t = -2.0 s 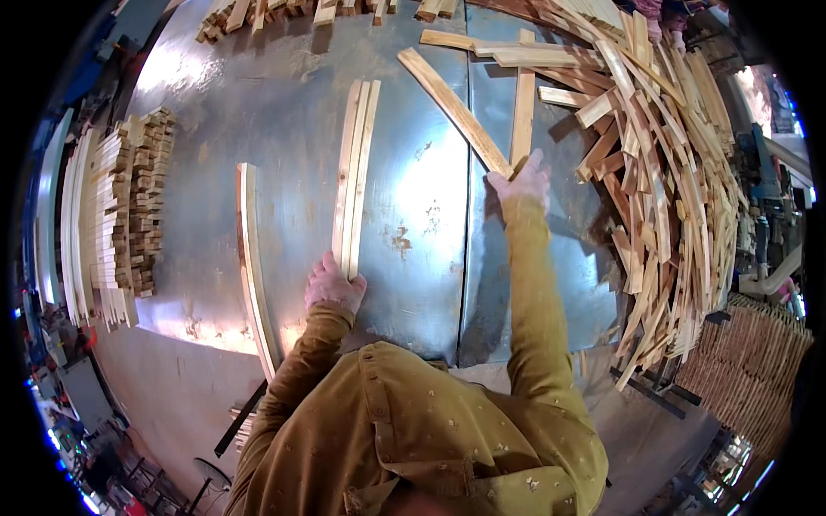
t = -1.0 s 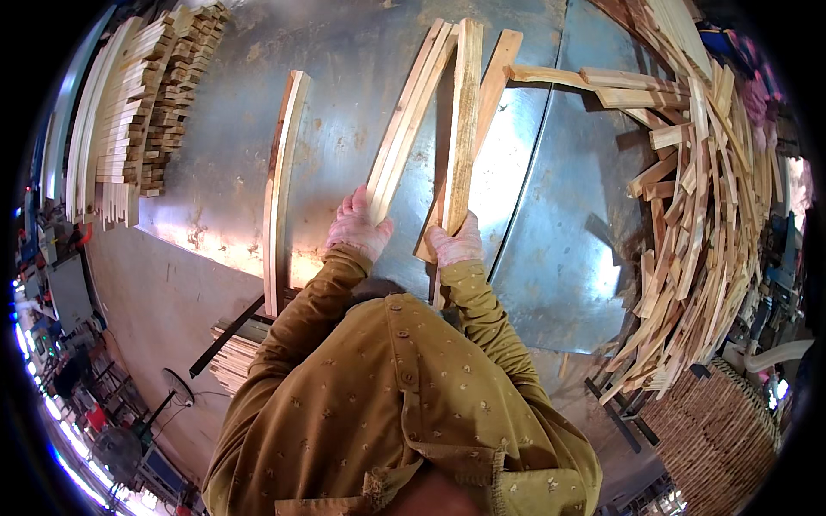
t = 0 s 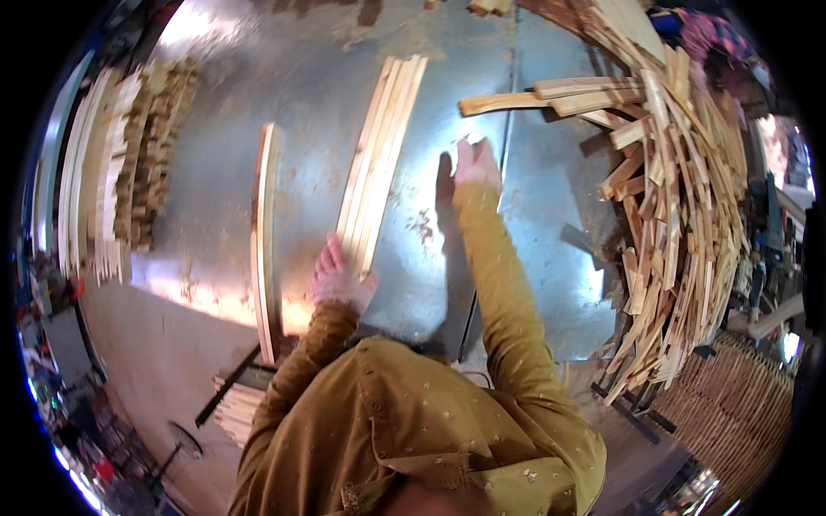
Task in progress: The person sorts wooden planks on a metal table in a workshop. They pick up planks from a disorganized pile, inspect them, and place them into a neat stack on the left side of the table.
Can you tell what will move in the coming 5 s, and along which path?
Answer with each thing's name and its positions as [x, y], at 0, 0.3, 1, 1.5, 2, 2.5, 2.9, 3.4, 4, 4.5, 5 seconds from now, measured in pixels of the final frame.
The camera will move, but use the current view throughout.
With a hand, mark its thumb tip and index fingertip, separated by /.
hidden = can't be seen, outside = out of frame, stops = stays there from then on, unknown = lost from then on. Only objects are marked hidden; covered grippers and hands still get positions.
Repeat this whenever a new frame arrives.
bundle of pale wooden planks: [381, 161] [381, 161] [381, 161] [381, 161] [381, 161] [381, 161] [381, 161] [381, 161] [379, 167] [376, 167] [360, 184]
golden wooden plank: [523, 101] [532, 103] [523, 140] hidden hidden hidden hidden hidden hidden hidden hidden
narrow pale plank: [587, 86] [587, 86] [587, 86] [587, 86] [569, 109] [499, 177] [444, 182] [423, 163] [424, 174] [394, 170] [371, 183]
wide pale plank: [599, 101] [599, 101] [599, 101] [617, 110] [584, 151] [526, 167] [488, 172] [482, 174] [486, 188] [461, 38] hidden
left hand: [373, 276]/[325, 236] [374, 268]/[335, 230] [487, 184]/[493, 182] [483, 125]/[471, 107] [515, 134]/[516, 151] [438, 252]/[464, 271] [432, 263]/[416, 251] [382, 256]/[344, 216] [384, 266]/[359, 241] [377, 281]/[328, 240] [335, 252]/[360, 247]
right hand: [463, 142]/[472, 148] [489, 103]/[490, 110] [475, 231]/[458, 240] [574, 109]/[615, 126] [544, 193]/[552, 185] [480, 210]/[484, 192] [479, 224]/[455, 222] [465, 241]/[491, 225] [476, 252]/[465, 228] [457, 123]/[456, 103] [383, 206]/[381, 191]

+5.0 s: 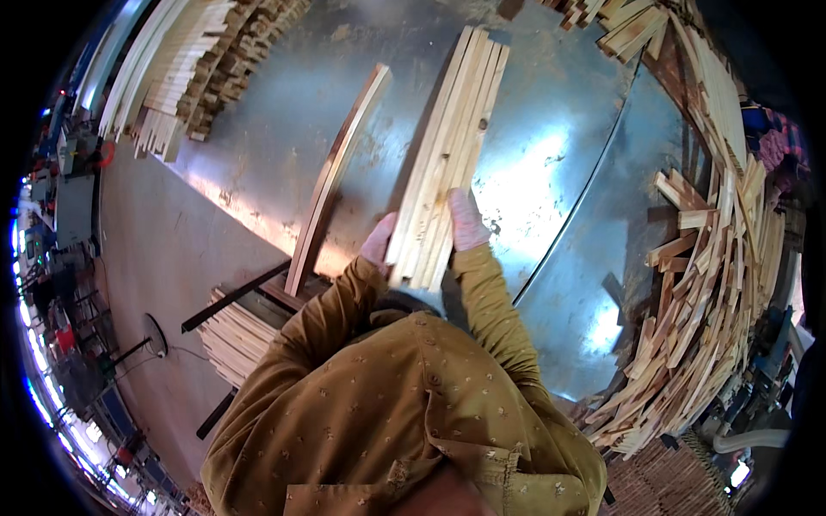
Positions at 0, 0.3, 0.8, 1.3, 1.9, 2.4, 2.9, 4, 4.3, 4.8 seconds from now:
bundle of pale wooden planks: [448, 157] [456, 147] [440, 129] [193, 25] [188, 45] hidden hidden hidden hidden hidden
pair of dark-streaked planks: [332, 174] [332, 174] [332, 174] [332, 174] [346, 158] [252, 206] [207, 376] hidden hidden hidden
curved pinkish plank: hidden hidden hidden hidden hidden hidden hidden hidden [703, 274] [573, 302]
left hand: [401, 210]/[425, 215] [418, 206]/[392, 191] [430, 186]/[395, 131] [185, 61]/[168, 38] [345, 219]/[320, 173] [263, 249]/[259, 229] [230, 385]/[221, 390] [249, 349]/[235, 332] [559, 364]/[562, 334] [595, 337]/[592, 321]
right hand: [467, 187]/[465, 172] [437, 199]/[462, 193] [440, 262]/[456, 236] [423, 221]/[444, 199] [381, 223]/[393, 193] [394, 218]/[391, 206] [384, 219]/[387, 213] [531, 344]/[554, 327] [677, 331]/[690, 334] [661, 346]/[677, 341]

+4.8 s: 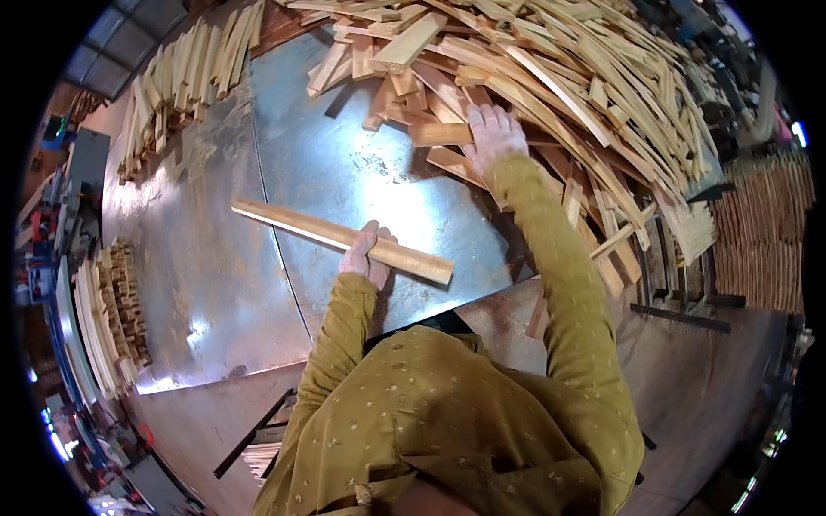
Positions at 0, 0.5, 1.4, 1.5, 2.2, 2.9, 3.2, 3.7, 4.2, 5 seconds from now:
curved pinkish plank: [342, 240] [313, 216] [366, 187] stops
curved orange-brown plank: [467, 134] [475, 174] [235, 249] stops
curved pale plank: hidden [561, 155] [561, 155] [584, 196] [386, 248] [306, 313] [274, 312] [241, 304] [245, 293] [216, 321]
knotty yellowish plank: [609, 243] [609, 243] [638, 265] [618, 251] [393, 242] [314, 306] [281, 304] [249, 290] [251, 282] [222, 317]
honey-colored plank: hidden hidden hidden hidden hidden [536, 226] [400, 259] [301, 203] [311, 196] [279, 238]
light beige plank: hidden hidden [561, 248] [561, 248] [561, 248] [525, 234] [379, 258] [325, 233] [326, 219] [304, 251]
left hand: [369, 237]/[373, 228] [424, 249]/[414, 219] [522, 187]/[526, 198] [522, 173]/[528, 185] [385, 235]/[383, 223] [277, 274]/[285, 277] [238, 277]/[257, 277] [261, 288]/[281, 276] [259, 281]/[274, 272] [297, 280]/[318, 272]
right hand: [456, 145]/[463, 118] [378, 197]/[387, 173] [582, 317]/[610, 312] [575, 321]/[602, 312] [437, 314]/[442, 262] [542, 312]/[568, 271] [501, 323]/[480, 278] [319, 336]/[309, 299] [403, 238]/[392, 198] [315, 249]/[319, 262]

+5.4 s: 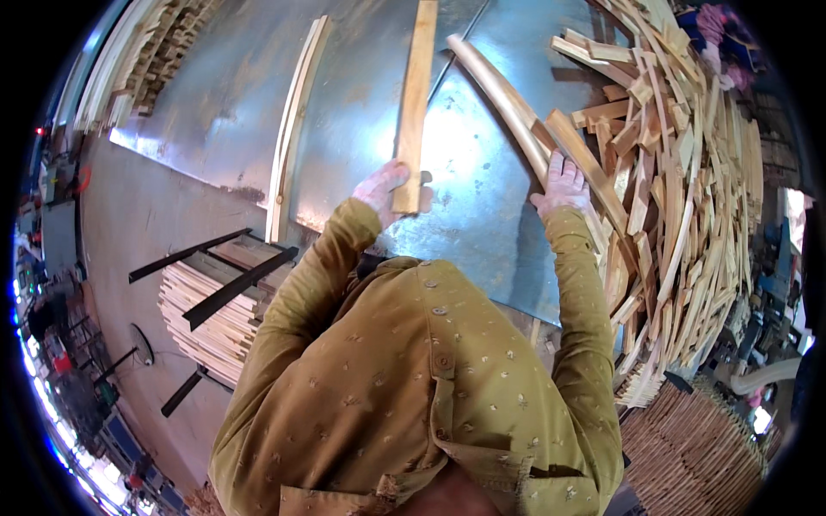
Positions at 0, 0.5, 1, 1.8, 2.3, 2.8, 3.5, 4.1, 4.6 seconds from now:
curved pinkish plank: [536, 139] [485, 117] [470, 134] [427, 110] hidden hidden hidden hidden hidden
curved orange-brown plank: [590, 170] [590, 170] [590, 170] [590, 170] [638, 175] [463, 61] [488, 142] hidden hidden
honey-colored plank: [414, 106] [379, 94] [408, 114] [397, 88] [381, 97] [371, 101] [353, 100] [362, 105] [362, 105]
light beige plank: [519, 129] [470, 126] [436, 114] [412, 102] [396, 105] [382, 104] [361, 105] [372, 109] [372, 109]
bunch of thin pale planks: hidden hidden hidden hidden hidden hidden [632, 310] [611, 300] [540, 295]
left hand: [406, 171]/[413, 162] [372, 185]/[351, 168] [429, 191]/[429, 181] [382, 174]/[409, 187] [384, 196]/[378, 183] [353, 194]/[320, 170] [349, 200]/[315, 152] [521, 276]/[518, 259] [519, 278]/[514, 279]
right hand: [544, 179]/[562, 141] [492, 119]/[465, 124] [475, 140]/[458, 135] [414, 131]/[424, 118] [558, 157]/[584, 143] [465, 19]/[483, 42] [403, 140]/[406, 136] [595, 317]/[606, 319] [507, 349]/[542, 331]

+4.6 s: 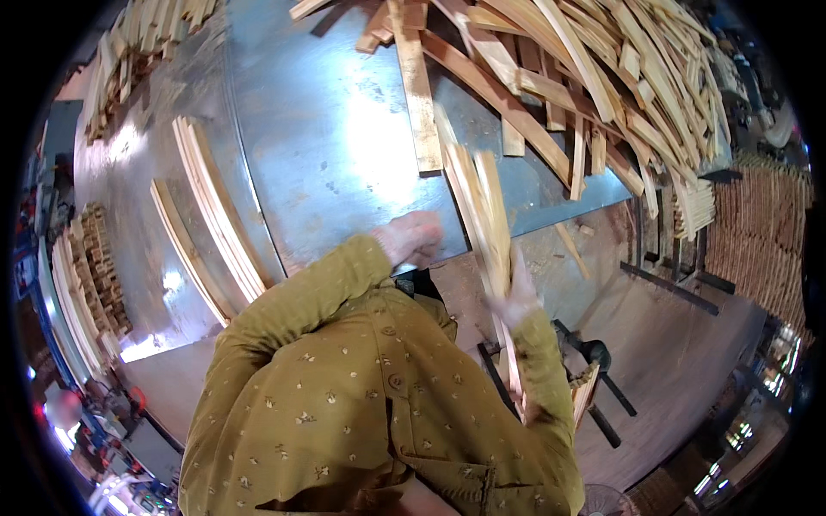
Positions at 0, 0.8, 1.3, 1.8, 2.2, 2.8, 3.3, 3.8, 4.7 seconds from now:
honey-colored plank: [214, 209] [214, 209] [214, 209] [214, 209] [220, 202] [215, 225] [215, 217] [203, 210] [81, 306]
light beige plank: [222, 206] [222, 206] [222, 206] [222, 206] [228, 196] [221, 213] [226, 204] [207, 201] [83, 304]
bunch of thin pale planks: [483, 219] [330, 167] [283, 166] [264, 176] [228, 192] [212, 205] [223, 200] [192, 206] [79, 323]
long thin reddish slat: hidden [367, 173] [330, 180] hidden hidden hidden hidden hidden hidden
left hand: [434, 228]/[436, 230] [267, 138]/[281, 139] [326, 183]/[309, 175] [290, 206]/[273, 202] [285, 250]/[232, 254] [222, 267]/[236, 237] [244, 247]/[231, 259] [243, 238]/[206, 251] [92, 316]/[80, 319]
right hand: [492, 294]/[519, 249] [365, 223]/[365, 196] [339, 215]/[335, 204] [266, 190]/[296, 160] [235, 211]/[265, 167] [240, 211]/[252, 177] [262, 239]/[274, 191] [290, 264]/[292, 234] [299, 230]/[301, 221]

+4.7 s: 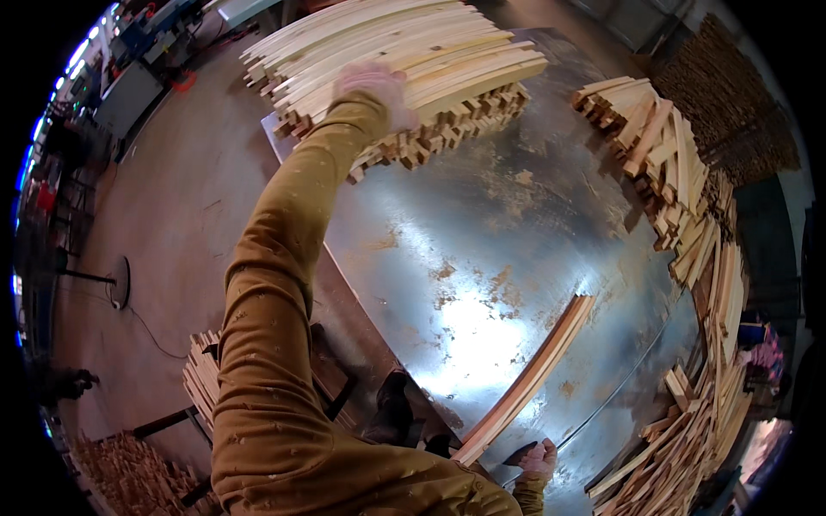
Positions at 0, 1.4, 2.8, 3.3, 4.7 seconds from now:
curved pale plank: [527, 381] [285, 449] hidden hidden hidden
knotty yellowish plank: [534, 386] [292, 449] hidden hidden hidden
long thin reddish slat: hidden hidden hidden [422, 507] outside
pair of brown wooden slats: hidden hidden hidden outside [492, 460]
left hand: [411, 117]/[394, 70] [305, 469]/[289, 435] [244, 431]/[229, 411] outside/[541, 511] [494, 445]/[507, 440]
right hand: [542, 445]/[545, 441] [457, 472]/[461, 451] [428, 500]/[437, 485] [429, 512]/[434, 510] outside

